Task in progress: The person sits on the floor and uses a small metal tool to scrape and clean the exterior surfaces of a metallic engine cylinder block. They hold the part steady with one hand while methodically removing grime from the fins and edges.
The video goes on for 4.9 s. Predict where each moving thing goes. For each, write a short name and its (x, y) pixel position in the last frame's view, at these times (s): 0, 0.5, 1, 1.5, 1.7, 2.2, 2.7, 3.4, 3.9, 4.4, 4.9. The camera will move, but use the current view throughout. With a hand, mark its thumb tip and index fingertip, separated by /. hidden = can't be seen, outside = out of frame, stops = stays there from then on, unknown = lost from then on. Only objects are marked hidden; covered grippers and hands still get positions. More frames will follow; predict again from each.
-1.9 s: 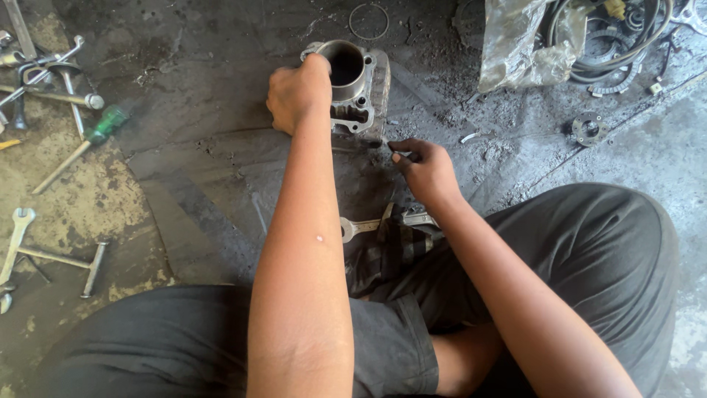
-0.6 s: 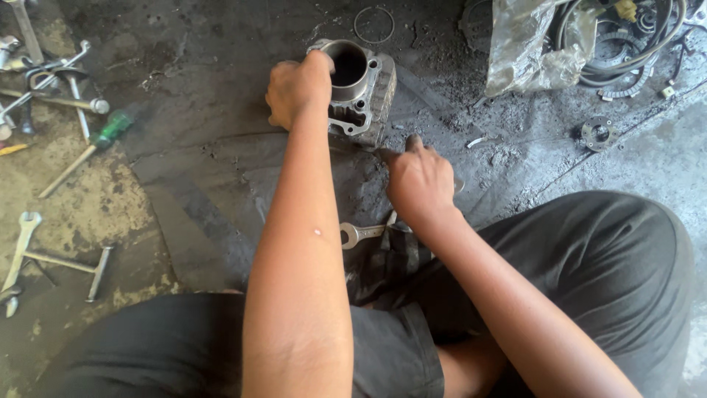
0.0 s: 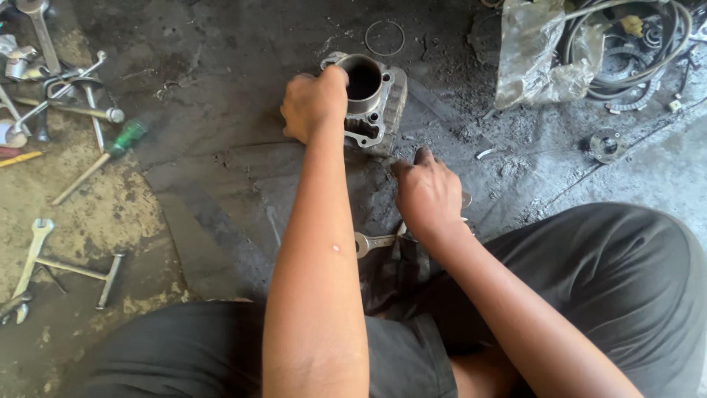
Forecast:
metal engine cylinder block: (365, 104) (365, 103) (365, 101) (363, 104) (362, 106) (358, 121) (361, 124) (364, 124) (361, 121) (359, 122) (356, 117)
small metal scraper blade: (390, 163) (387, 159) (388, 161) (385, 162) (393, 165) (392, 174) (383, 186) (372, 179) (370, 183) (368, 190) (380, 181)
left hand: (338, 76)/(324, 85) (338, 79)/(324, 85) (338, 80)/(328, 87) (336, 79)/(325, 88) (334, 79)/(321, 88) (337, 93)/(335, 99) (344, 92)/(339, 96) (348, 94)/(341, 97) (345, 92)/(339, 95) (343, 92)/(337, 94) (334, 86)/(329, 91)
right hand: (407, 178)/(391, 165) (406, 179)/(391, 165) (395, 174)/(382, 166) (387, 180)/(377, 165) (398, 175)/(392, 160) (397, 184)/(394, 172) (387, 197)/(385, 187) (384, 197)/(373, 184) (380, 207)/(368, 180) (375, 208)/(364, 183) (383, 197)/(377, 178)

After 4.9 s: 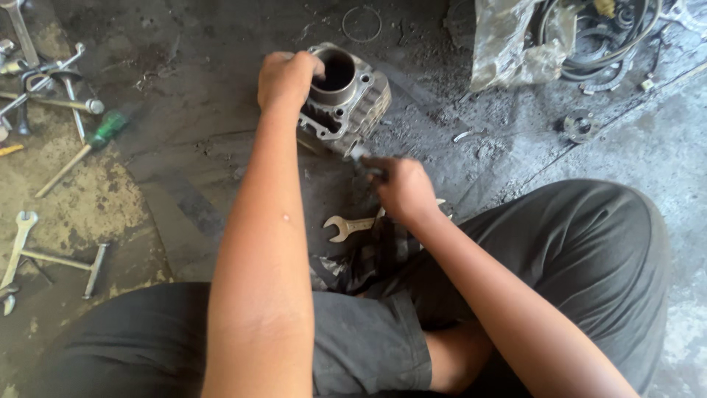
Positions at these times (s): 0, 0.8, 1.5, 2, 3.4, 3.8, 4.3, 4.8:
small metal scraper blade: (366, 163) (354, 167) (356, 166) (357, 166) (360, 163) (357, 163) (355, 167) (352, 168)
right hand: (369, 178)/(363, 160) (352, 174)/(358, 170) (358, 176)/(366, 171) (357, 175)/(363, 170) (349, 164)/(357, 168) (358, 171)/(366, 172) (354, 176)/(363, 173) (352, 175)/(357, 178)

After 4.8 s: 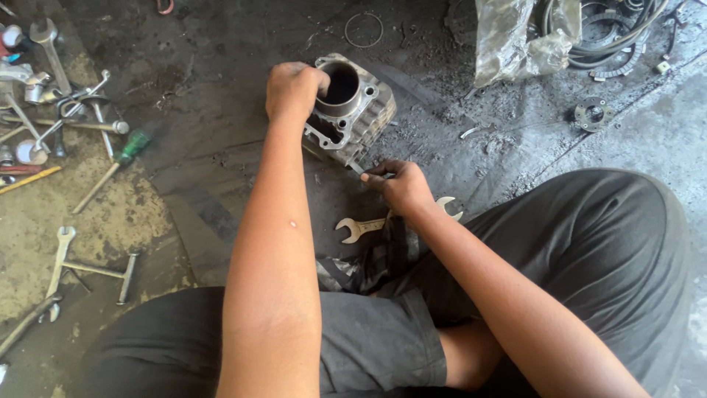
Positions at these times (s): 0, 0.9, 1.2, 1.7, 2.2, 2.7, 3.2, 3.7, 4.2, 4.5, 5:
small metal scraper blade: (362, 171) (369, 172) (364, 167) (362, 171) (358, 160) (358, 164) (356, 166) (355, 170) (350, 166) (357, 157) (365, 155)
left hand: (321, 83)/(320, 88) (326, 82)/(323, 84) (327, 80)/(325, 82) (323, 73)/(318, 78) (318, 59)/(321, 69) (322, 68)/(320, 74) (325, 73)/(319, 70) (317, 58)/(313, 63) (317, 68)/(314, 71) (318, 71)/(314, 71) (320, 57)/(316, 61)
right hand: (363, 178)/(368, 180) (372, 180)/(380, 177) (368, 176)/(376, 173) (365, 181)/(373, 172) (356, 166)/(367, 159) (357, 171)/(370, 170) (358, 174)/(370, 174) (354, 173)/(366, 169) (349, 172)/(361, 168) (353, 162)/(364, 155) (367, 161)/(379, 159)

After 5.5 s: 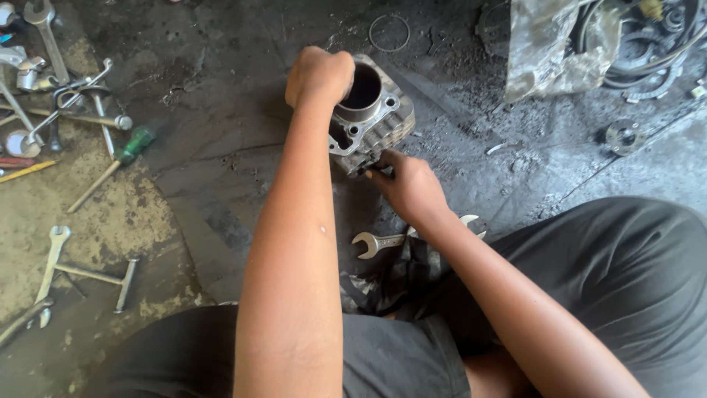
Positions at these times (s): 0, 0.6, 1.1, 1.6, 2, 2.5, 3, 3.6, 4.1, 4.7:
metal engine cylinder block: (363, 114) (361, 113) (362, 115) (367, 130) (369, 131) (367, 129) (367, 132) (361, 127) stops
small metal scraper blade: (376, 169) (372, 172) (374, 172) (381, 185) (380, 184) (375, 183) (374, 186) (400, 198) (400, 177) (383, 175)
left hand: (337, 68)/(336, 74) (337, 75)/(339, 84) (341, 83)/(341, 88) (342, 99)/(344, 104) (341, 90)/(347, 97) (344, 92)/(348, 93) (343, 99)/(348, 101) (335, 91)/(334, 97) stops
right hand: (370, 173)/(382, 165) (375, 179)/(385, 179) (378, 180)/(389, 176) (380, 198)/(390, 178) (388, 197)/(393, 188) (379, 194)/(388, 185) (381, 200)/(389, 191) (398, 204)/(407, 200) (406, 191)/(417, 187) (382, 180)/(394, 180)

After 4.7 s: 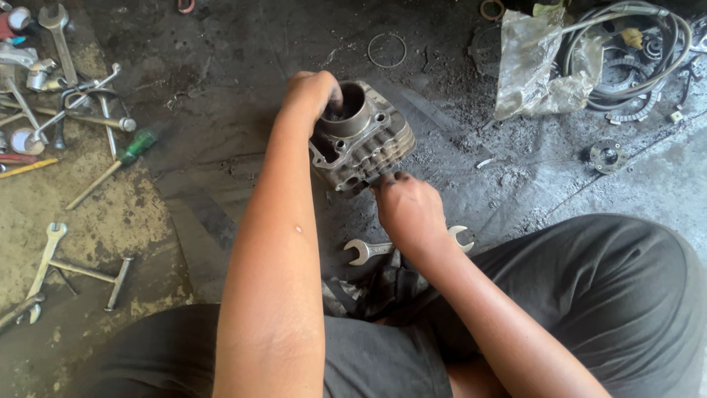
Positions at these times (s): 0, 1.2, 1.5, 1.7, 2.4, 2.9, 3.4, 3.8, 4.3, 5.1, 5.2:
small metal scraper blade: (377, 182) (376, 184) (378, 189) (376, 187) (383, 196) (382, 182) (382, 181) (384, 182) (381, 186) (382, 184) (412, 172)
left hand: (335, 99)/(334, 100) (337, 101)/(336, 105) (339, 105)/(338, 108) (338, 100)/(337, 106) (343, 111)/(343, 114) (344, 100)/(344, 104) (343, 98)/(342, 102) (343, 101)/(341, 101) stops
right hand: (375, 187)/(387, 187) (388, 198)/(388, 187) (382, 202)/(395, 198) (381, 199)/(394, 196) (380, 204)/(397, 203) (377, 183)/(395, 188) (380, 188)/(396, 185) (377, 187)/(394, 179) (377, 197)/(396, 192) (382, 187)/(402, 200) (406, 175)/(428, 194)

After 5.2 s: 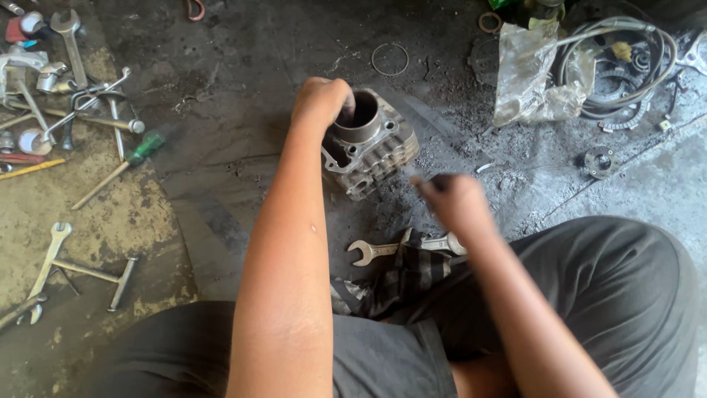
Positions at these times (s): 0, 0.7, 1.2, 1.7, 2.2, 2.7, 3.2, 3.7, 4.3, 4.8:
small metal scraper blade: (418, 179) (407, 180) (403, 179) (395, 186) (399, 181) (396, 183) (397, 181) (399, 184) (416, 172) (411, 171)
right hand: (412, 183)/(433, 202) (404, 188)/(423, 194) (396, 185)/(420, 196) (388, 190)/(411, 199) (391, 186)/(414, 198) (406, 195)/(403, 197) (408, 194)/(404, 198) (400, 194)/(418, 209) (412, 178)/(429, 189) (406, 179)/(423, 190)

